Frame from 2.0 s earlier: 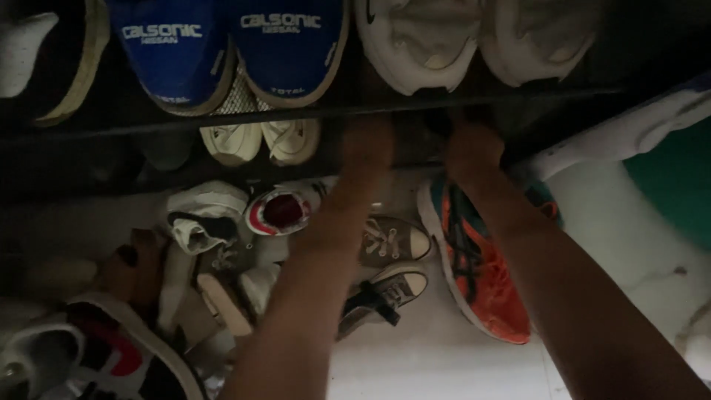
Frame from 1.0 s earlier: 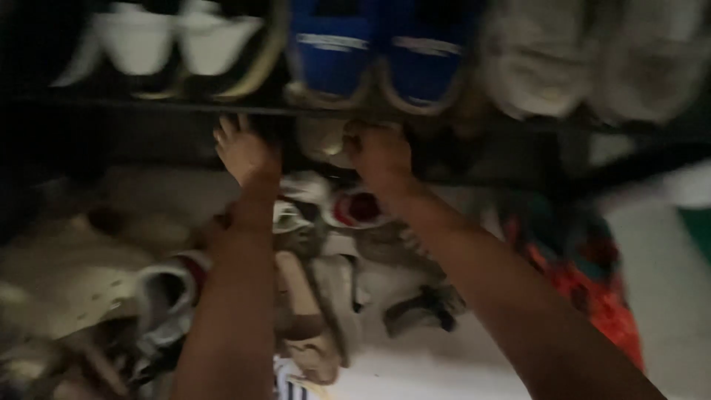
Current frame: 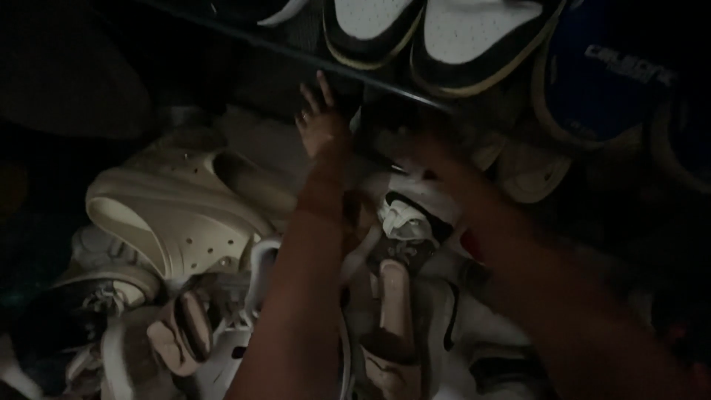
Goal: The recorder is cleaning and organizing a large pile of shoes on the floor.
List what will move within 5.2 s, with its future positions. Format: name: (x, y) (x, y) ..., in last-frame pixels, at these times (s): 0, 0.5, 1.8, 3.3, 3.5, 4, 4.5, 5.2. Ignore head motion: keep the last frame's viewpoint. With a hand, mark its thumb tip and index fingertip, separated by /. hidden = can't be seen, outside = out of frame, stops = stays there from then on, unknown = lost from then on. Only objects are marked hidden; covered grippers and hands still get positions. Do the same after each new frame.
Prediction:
orange and teal running shoe: hidden hidden hidden outside outside (617, 385) (601, 268) (600, 206)
orange and teal running shoe: hidden hidden hidden outside outside outside outside (684, 255)
off-white lace-up sneaker: (467, 144) (461, 139) (441, 125) (464, 145) stops
off-white lace-up sneaker: (533, 164) (522, 159) hidden (517, 162) stops
dark gray flat shoe: (339, 106) (370, 117) (383, 120) stops
left hand: (349, 118)/(320, 77) (392, 121)/(401, 87) (501, 140)/(489, 119) (705, 355)/(690, 349) outside/(702, 387) (669, 392)/(657, 356) (662, 253)/(658, 223) (638, 174)/(630, 151)
right hand: (398, 127)/(410, 123) (446, 136)/(459, 131) (516, 164)/(517, 170) outside outside outside outside (702, 206)/(702, 202)

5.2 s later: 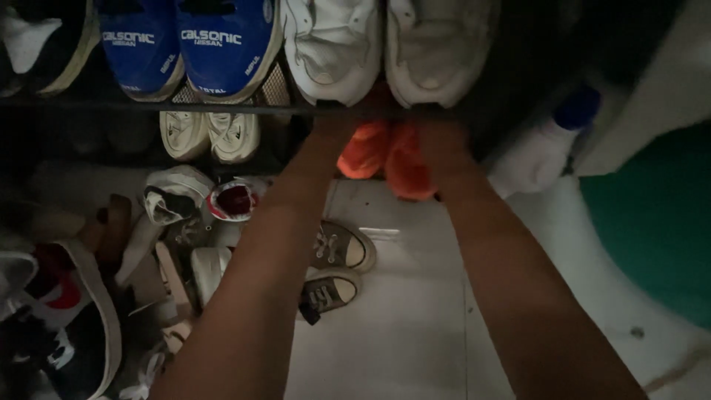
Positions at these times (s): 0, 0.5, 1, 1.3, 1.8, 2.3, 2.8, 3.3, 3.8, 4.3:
orange and teal running shoe: (364, 144) (387, 133) (394, 128) (385, 134) (382, 132) (387, 125) (405, 116) stops
orange and teal running shoe: (409, 161) (424, 144) (443, 144) (443, 144) (459, 130) (449, 135) (459, 125) stops
tan mesh heeled shoe: (274, 94) (274, 94) (274, 94) (274, 94) (274, 94) (274, 94) (291, 101) (295, 109) (301, 97) (301, 97)
tan mesh heeled shoe: hidden hidden (321, 126) (318, 129) (316, 120) (319, 107) (319, 107) (344, 99) (355, 89) (355, 89)
left hand: (364, 110)/(354, 95) (367, 133)/(359, 120) (339, 138)/(333, 119) (341, 141)/(330, 119) (343, 155)/(344, 121) (394, 162)/(405, 136) (292, 151)/(302, 122) (282, 159)/(300, 129) (248, 195)/(254, 165) (38, 296)/(34, 263)
right hand: (399, 120)/(402, 117) (372, 147)/(377, 126) (363, 158)/(357, 129) (358, 162)/(372, 141) (383, 139)/(391, 130) (432, 124)/(430, 144) (350, 129)/(356, 111) (333, 145)/(335, 147) (259, 185)/(242, 149) (113, 247)/(85, 197)

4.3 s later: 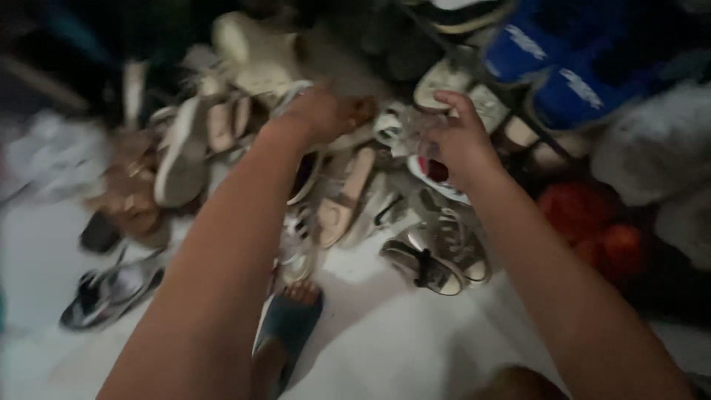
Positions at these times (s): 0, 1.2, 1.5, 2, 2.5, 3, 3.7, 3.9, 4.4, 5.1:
black and white sneaker with red swoosh: (298, 139) (284, 125) (299, 148) (158, 105) (142, 155) (116, 210) (118, 186) (115, 187) (125, 187) (187, 192)
pale pink slide sandal: hidden hidden hidden (88, 107) (88, 107) (268, 121) (277, 148) (216, 151) (218, 72) (251, 140)
left hand: (350, 122)/(354, 101) (193, 162)/(191, 157) (199, 165)/(200, 159) (182, 163)/(149, 83) (118, 171)/(85, 142) (81, 192)/(72, 173) (69, 179)/(62, 161) (61, 184)/(53, 169) (82, 187)/(74, 175) (132, 255)/(128, 249)
right hand: (423, 136)/(434, 95) (267, 146)/(274, 98) (285, 140)/(290, 127) (171, 109)/(174, 101) (91, 168)/(102, 155) (255, 138)/(254, 126) (291, 172)/(285, 161) (241, 157)/(249, 142) (269, 55)/(276, 67) (232, 171)/(233, 165)

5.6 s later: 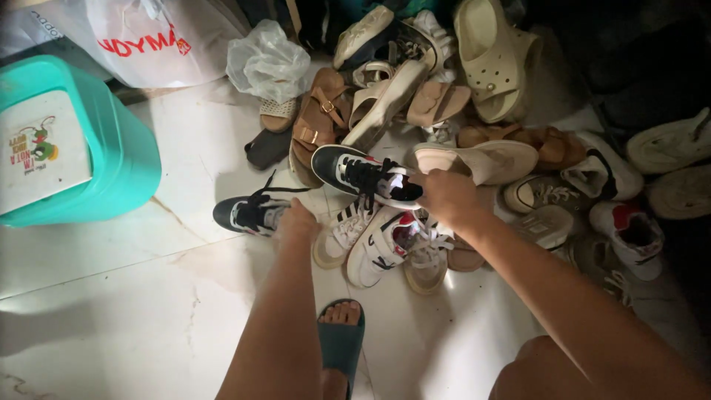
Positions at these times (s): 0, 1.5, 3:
black and white sneaker with red swoosh: (369, 178) (356, 167) (367, 155)
black and white sneaker with red swoosh: (262, 216) (353, 237) (430, 217)
left hand: (316, 221)/(295, 198) (389, 199)/(388, 183) (381, 153)/(380, 147)
right hand: (417, 201)/(410, 184) (386, 217)/(402, 198) (401, 198)/(427, 177)

